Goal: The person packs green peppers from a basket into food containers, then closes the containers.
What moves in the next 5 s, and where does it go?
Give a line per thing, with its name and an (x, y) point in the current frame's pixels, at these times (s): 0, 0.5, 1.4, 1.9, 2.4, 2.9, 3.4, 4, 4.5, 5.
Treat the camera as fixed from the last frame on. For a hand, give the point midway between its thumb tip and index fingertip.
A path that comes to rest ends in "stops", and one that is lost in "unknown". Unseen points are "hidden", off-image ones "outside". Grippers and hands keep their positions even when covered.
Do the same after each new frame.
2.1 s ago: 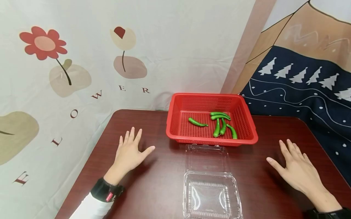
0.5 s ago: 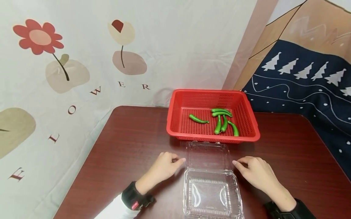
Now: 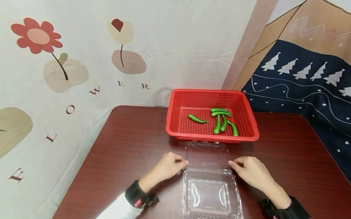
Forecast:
clear plastic clamshell container: (210, 179) (210, 179) (207, 181) (208, 182) (206, 183) (204, 179) (200, 175) (192, 172) (190, 170) (189, 170)
left hand: (188, 167) (188, 169) (186, 169) (185, 171) (184, 172) (182, 167) (178, 166) (169, 165) (167, 164) (167, 163)
right hand: (237, 168) (235, 169) (232, 172) (232, 174) (233, 177) (228, 168) (231, 163) (244, 127) (230, 119) (231, 127)

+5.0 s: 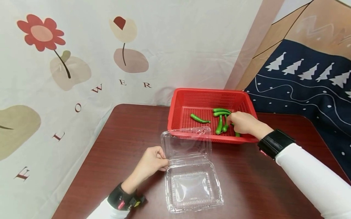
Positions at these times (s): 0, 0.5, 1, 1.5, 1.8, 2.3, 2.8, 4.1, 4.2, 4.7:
curved green pepper: (237, 134) (235, 133) (232, 132) (232, 123) (233, 117) (230, 119) (218, 138) (186, 176) stops
right hand: (234, 127) (237, 132) (234, 133) (231, 126) (232, 120) (229, 122) (217, 141) (190, 180) stops

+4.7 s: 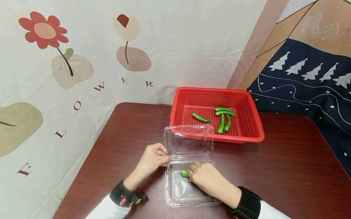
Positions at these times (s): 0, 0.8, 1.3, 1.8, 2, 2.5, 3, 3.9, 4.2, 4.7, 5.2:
pair of green peppers: (225, 124) (225, 124) (225, 124) (225, 124) (225, 124) (225, 124) (220, 128) (216, 128) (215, 128) (213, 124) (212, 116)
right hand: (191, 179) (203, 147) (216, 123) (221, 114) (219, 114) (222, 127) (224, 126) (223, 129) (223, 129) (220, 128) (217, 120)

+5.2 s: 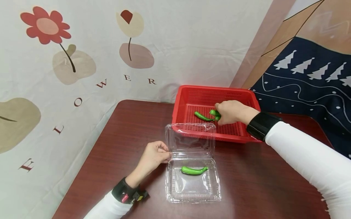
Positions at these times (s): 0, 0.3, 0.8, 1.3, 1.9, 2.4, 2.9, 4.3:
pair of green peppers: (216, 115) (219, 111) (221, 111) (219, 122) (201, 150) (190, 171) (188, 177) (193, 178)
right hand: (220, 119) (223, 115) (222, 115) (218, 124) (201, 154) (192, 173) (193, 181) (197, 173)

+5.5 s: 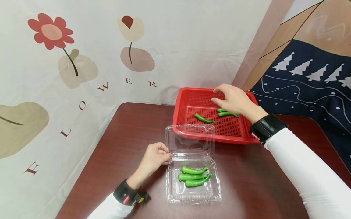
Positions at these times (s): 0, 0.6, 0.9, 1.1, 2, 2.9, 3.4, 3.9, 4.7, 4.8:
long green pepper: (228, 114) (228, 114) (220, 114) (222, 117) (222, 107) (220, 108) (216, 127) (204, 150) (192, 181) (192, 184)
right hand: (215, 97) (220, 111) (225, 116) (225, 117) (224, 110) (219, 111) (214, 130) (203, 154) (195, 185) (195, 188)

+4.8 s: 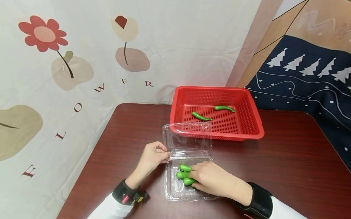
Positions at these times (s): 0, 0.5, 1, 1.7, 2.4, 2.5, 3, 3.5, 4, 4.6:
long green pepper: (190, 181) (189, 190) (188, 190) (196, 188) stops
slender green pepper: (224, 108) (224, 108) (224, 108) (224, 108) (224, 108) (224, 108) (224, 108) (224, 108) (224, 108) (216, 107)
right hand: (194, 185) (193, 191) (193, 193) (193, 179) (198, 132) (199, 126) (207, 98) (211, 94) (218, 110) (225, 113)

